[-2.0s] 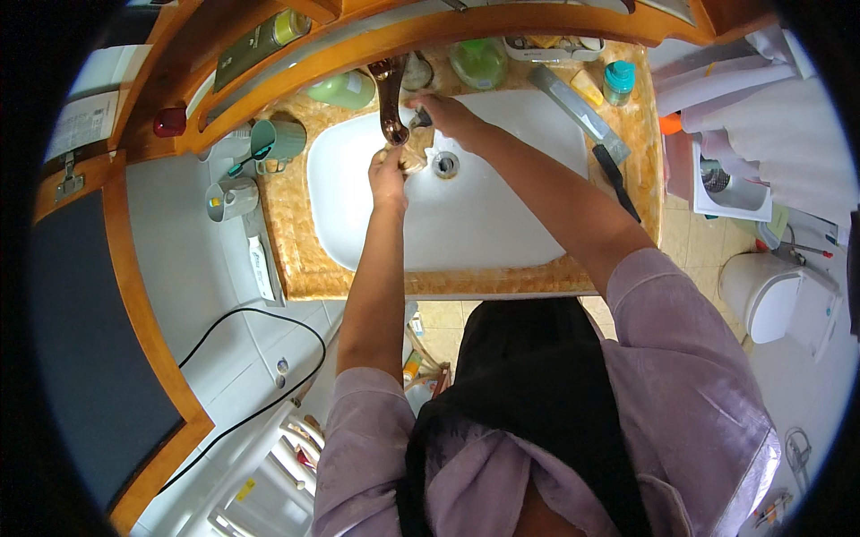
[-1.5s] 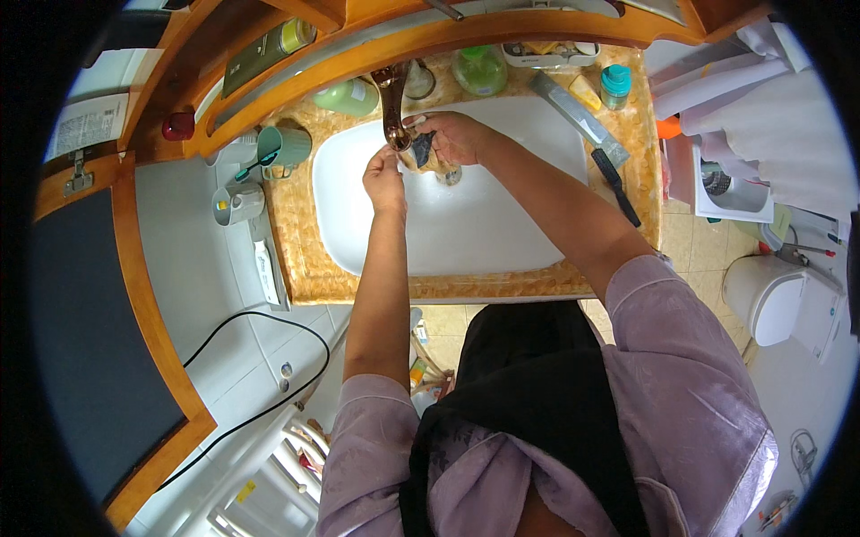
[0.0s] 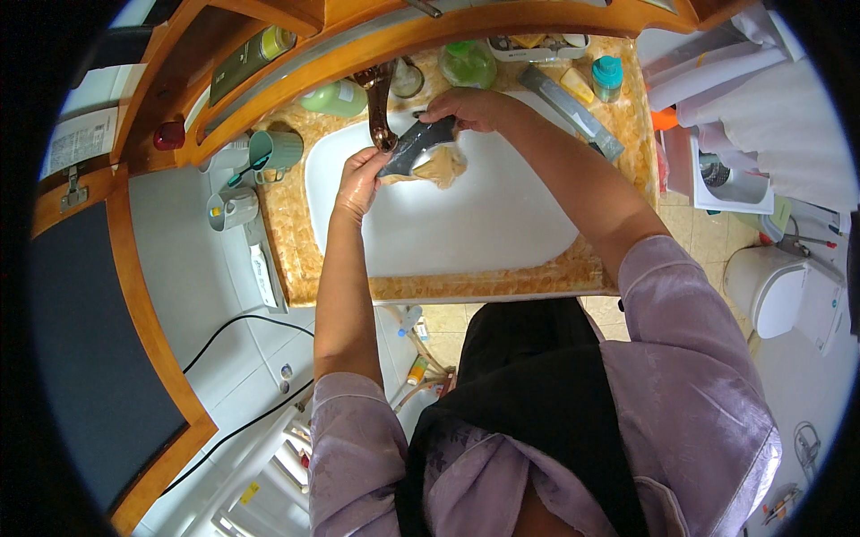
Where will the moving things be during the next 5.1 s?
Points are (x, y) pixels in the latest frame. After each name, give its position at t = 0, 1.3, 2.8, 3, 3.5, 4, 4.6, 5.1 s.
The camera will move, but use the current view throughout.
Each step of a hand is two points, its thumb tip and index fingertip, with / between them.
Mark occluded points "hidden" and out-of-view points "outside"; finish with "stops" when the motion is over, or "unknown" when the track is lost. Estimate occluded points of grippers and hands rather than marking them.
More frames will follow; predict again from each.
beige and dark gray sock: (426, 152) (432, 168) (428, 154) (412, 169) (428, 169) (430, 168) (422, 158) (402, 160)
left hand: (385, 153)/(392, 154) (409, 140)/(426, 134) (385, 149)/(392, 149) (377, 145)/(395, 142) (410, 136)/(426, 133) (415, 140)/(429, 136) (393, 131)/(419, 121) (379, 161)/(398, 150)
right hand: (423, 119)/(424, 123) (401, 136)/(416, 146) (409, 121)/(412, 122) (390, 151)/(401, 156) (404, 140)/(419, 150) (408, 129)/(418, 145) (405, 104)/(412, 113) (422, 154)/(415, 147)

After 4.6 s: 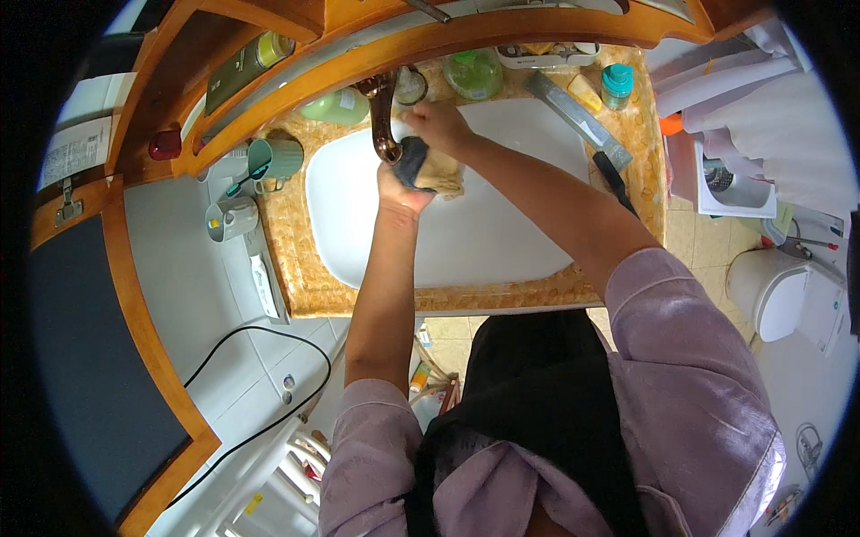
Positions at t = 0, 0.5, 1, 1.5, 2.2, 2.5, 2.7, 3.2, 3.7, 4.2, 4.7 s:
beige and dark gray sock: (426, 168) (405, 170) (415, 163) (399, 190) (412, 176) (417, 170) (417, 150) (418, 159) (424, 153) (412, 160) (424, 164)
left hand: (395, 140)/(422, 130) (381, 171)/(400, 159) (411, 156)/(426, 146) (405, 166)/(418, 157) (406, 152)/(419, 147) (396, 148)/(412, 144) (399, 144)/(415, 144) (378, 162)/(378, 165) (399, 157)/(401, 148) (365, 163)/(371, 157) (391, 159)/(403, 160)
right hand: (407, 112)/(415, 121) (425, 164)/(418, 156) (406, 160)/(420, 151) (398, 189)/(405, 167) (401, 174)/(407, 171) (395, 143)/(401, 151) (412, 121)/(407, 127) (417, 132)/(420, 144) (407, 122)/(403, 136) (420, 120)/(421, 125) (411, 144)/(398, 135)

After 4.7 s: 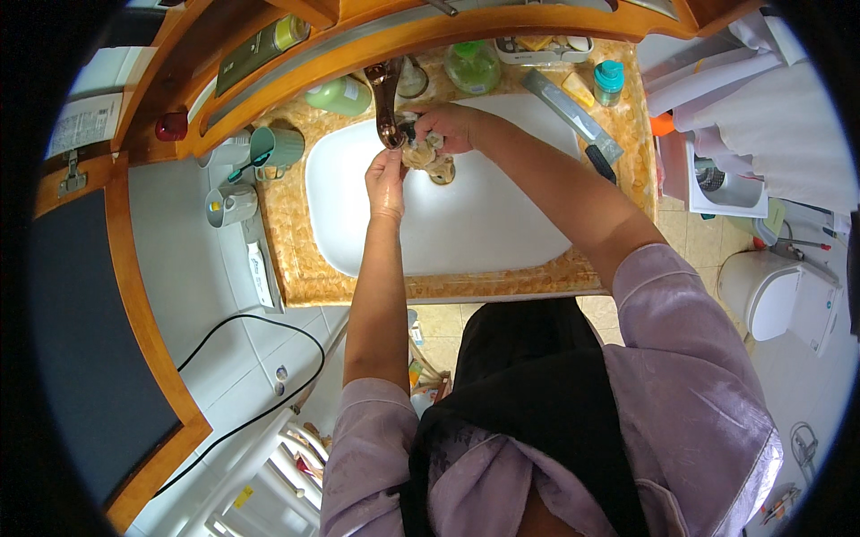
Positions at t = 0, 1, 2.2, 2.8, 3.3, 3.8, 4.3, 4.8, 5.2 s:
beige and dark gray sock: (425, 153) (413, 158) (451, 166) (431, 164) (433, 155) (408, 146) (416, 147) (392, 174) (409, 161)
left hand: (392, 147)/(404, 149) (358, 147)/(370, 143) (404, 142)/(416, 143) (372, 134)/(384, 137) (387, 143)/(397, 144) (379, 148)/(399, 142) (406, 144)/(423, 137) (401, 152)/(413, 154) (394, 136)/(418, 127)
right hand: (413, 133)/(400, 124) (423, 139)/(414, 124) (392, 171)/(404, 172) (415, 138)/(412, 151) (410, 123)/(409, 121) (420, 147)/(417, 136) (402, 153)/(414, 142) (402, 167)/(406, 153) (414, 174)/(401, 153)

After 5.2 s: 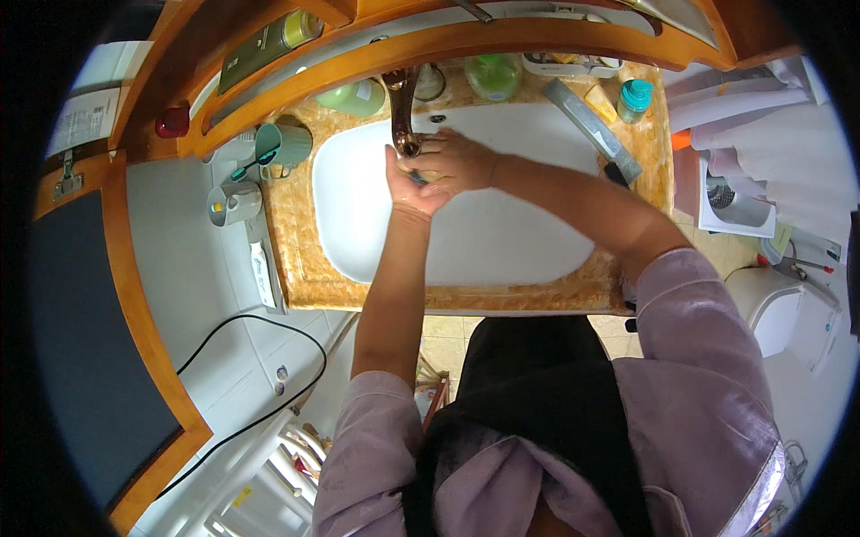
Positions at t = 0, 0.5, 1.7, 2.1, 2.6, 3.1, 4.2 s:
beige and dark gray sock: (418, 173) hidden (428, 154) (426, 172) (452, 164) (440, 171) (419, 173)
left hand: (403, 147)/(428, 138) (418, 148)/(434, 142) (411, 163)/(409, 155) (373, 174)/(374, 169) (416, 165)/(424, 161) (405, 158)/(412, 152) (369, 156)/(385, 151)
right hand: (424, 187)/(410, 165) (408, 160)/(414, 156) (423, 133)/(417, 121) (423, 140)/(427, 140) (444, 113)/(442, 111) (426, 152)/(425, 151) (442, 162)/(437, 161)

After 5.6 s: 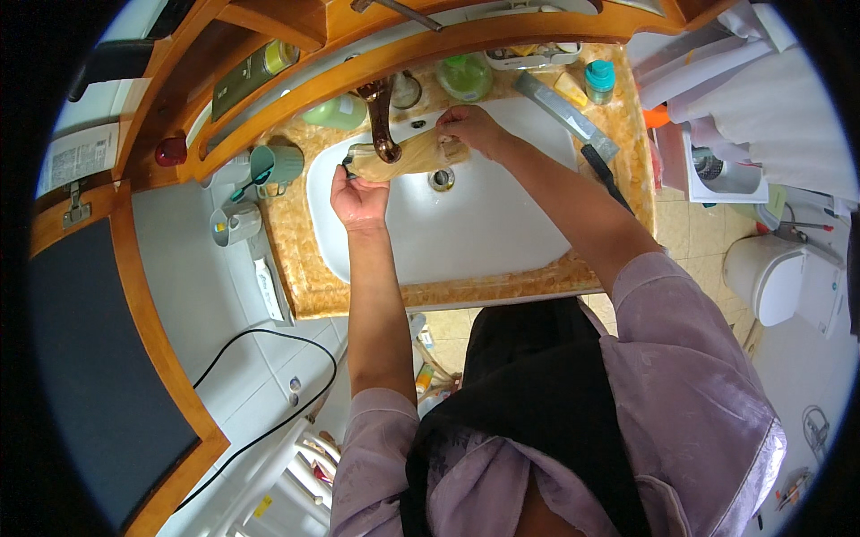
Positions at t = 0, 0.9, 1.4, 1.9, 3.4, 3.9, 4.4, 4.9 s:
beige and dark gray sock: (406, 156) (408, 182) (401, 197) hidden (403, 157) (412, 174) (421, 166) (439, 175)
left hand: (340, 167)/(354, 148) (386, 159)/(405, 146) (398, 160)/(415, 152) (400, 157)/(413, 152) (396, 154)/(411, 148) (390, 166)/(393, 163) (384, 162)/(407, 155) (421, 160)/(432, 158)
right hand: (441, 131)/(438, 131) (397, 211)/(399, 182) (398, 181)/(409, 153) (397, 157)/(404, 145) (395, 148)/(404, 158) (414, 147)/(410, 146) (418, 128)/(414, 133) (419, 159)/(439, 163)

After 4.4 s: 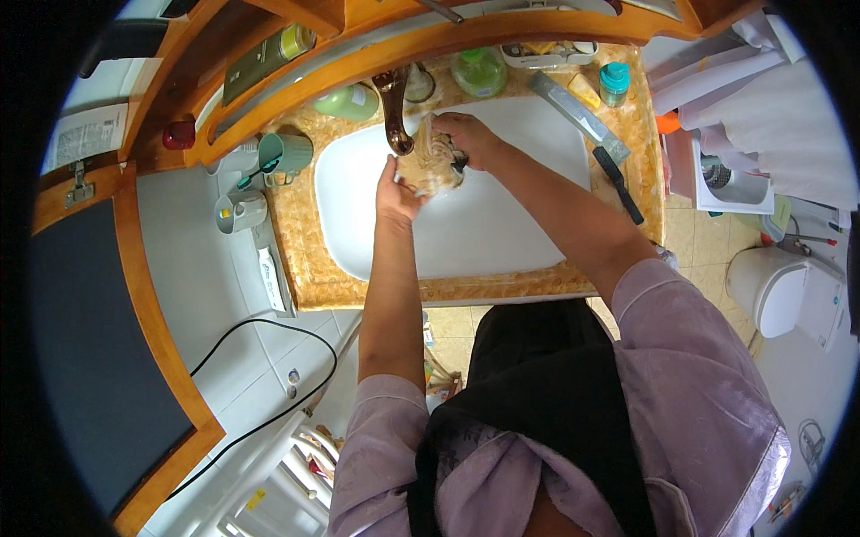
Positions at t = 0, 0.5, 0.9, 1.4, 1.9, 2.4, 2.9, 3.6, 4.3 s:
beige and dark gray sock: (431, 161) (449, 171) (430, 173) (436, 178) (444, 183) (439, 156) (433, 159) (426, 163) (423, 160)
left hand: (394, 156)/(417, 150) (432, 155)/(442, 154) (390, 153)/(403, 147) (423, 155)/(436, 147) (416, 153)/(430, 149) (419, 153)/(436, 145) (419, 155)/(430, 153) (398, 157)/(408, 150) (378, 156)/(394, 165)
right hand: (430, 124)/(426, 128) (429, 155)/(450, 160) (423, 164)/(438, 169) (417, 156)/(433, 150) (413, 159)/(428, 163) (431, 121)/(435, 127) (415, 155)/(421, 149) (422, 124)/(421, 131) (430, 149)/(429, 146)

